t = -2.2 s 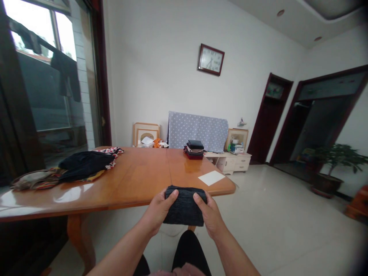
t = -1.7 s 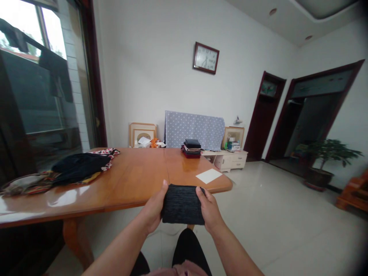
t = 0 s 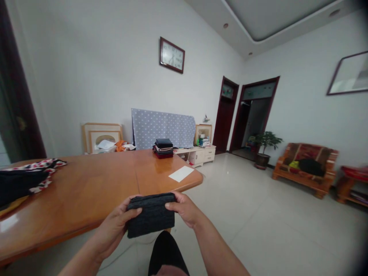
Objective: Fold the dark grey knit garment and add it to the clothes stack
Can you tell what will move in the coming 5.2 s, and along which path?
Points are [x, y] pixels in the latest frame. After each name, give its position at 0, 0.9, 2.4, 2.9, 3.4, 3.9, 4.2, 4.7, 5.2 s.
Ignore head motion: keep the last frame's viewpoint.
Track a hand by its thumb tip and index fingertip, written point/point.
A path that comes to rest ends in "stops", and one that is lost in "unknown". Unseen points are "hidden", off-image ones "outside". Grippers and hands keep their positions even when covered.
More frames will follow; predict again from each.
dark grey knit garment: [151, 215] [159, 193] [170, 159] [169, 160] [169, 160] [168, 160] stops
left hand: [142, 208]/[146, 199] [153, 187]/[154, 185] [164, 156]/[162, 157] unknown
right hand: [167, 207]/[164, 198] [168, 185]/[167, 183] [172, 155]/[172, 156] [172, 156]/[172, 157] [173, 156]/[173, 157] [174, 155]/[174, 156] [168, 154]/[169, 155] [165, 158]/[166, 160] [165, 157]/[166, 159]

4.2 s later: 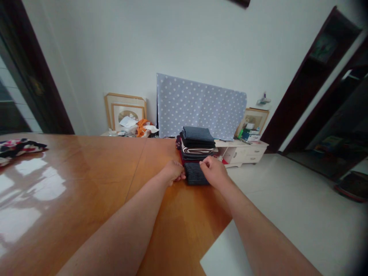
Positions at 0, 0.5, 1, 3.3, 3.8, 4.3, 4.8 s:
dark grey knit garment: [198, 174] [194, 174] [196, 174] [203, 173] [206, 171] [204, 170] [202, 171]
left hand: [186, 171]/[185, 172] [186, 170]/[185, 172] [192, 172]/[190, 175] [191, 163]/[195, 161] [203, 178]/[203, 167] stops
right hand: [202, 163]/[204, 167] [195, 171]/[196, 175] [196, 169]/[196, 173] unknown

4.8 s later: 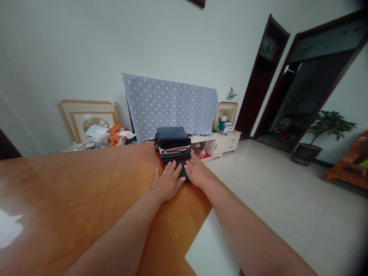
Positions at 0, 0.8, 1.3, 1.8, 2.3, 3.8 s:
left hand: [184, 178]/[182, 166] [169, 168]/[172, 163] [178, 175]/[179, 169] [178, 176]/[178, 169] [176, 174]/[177, 169] [170, 170]/[171, 168]
right hand: [185, 166]/[186, 162] [199, 159]/[199, 165] [195, 169]/[201, 174] [197, 166]/[199, 168] [181, 172]/[181, 163] [191, 159]/[189, 157]

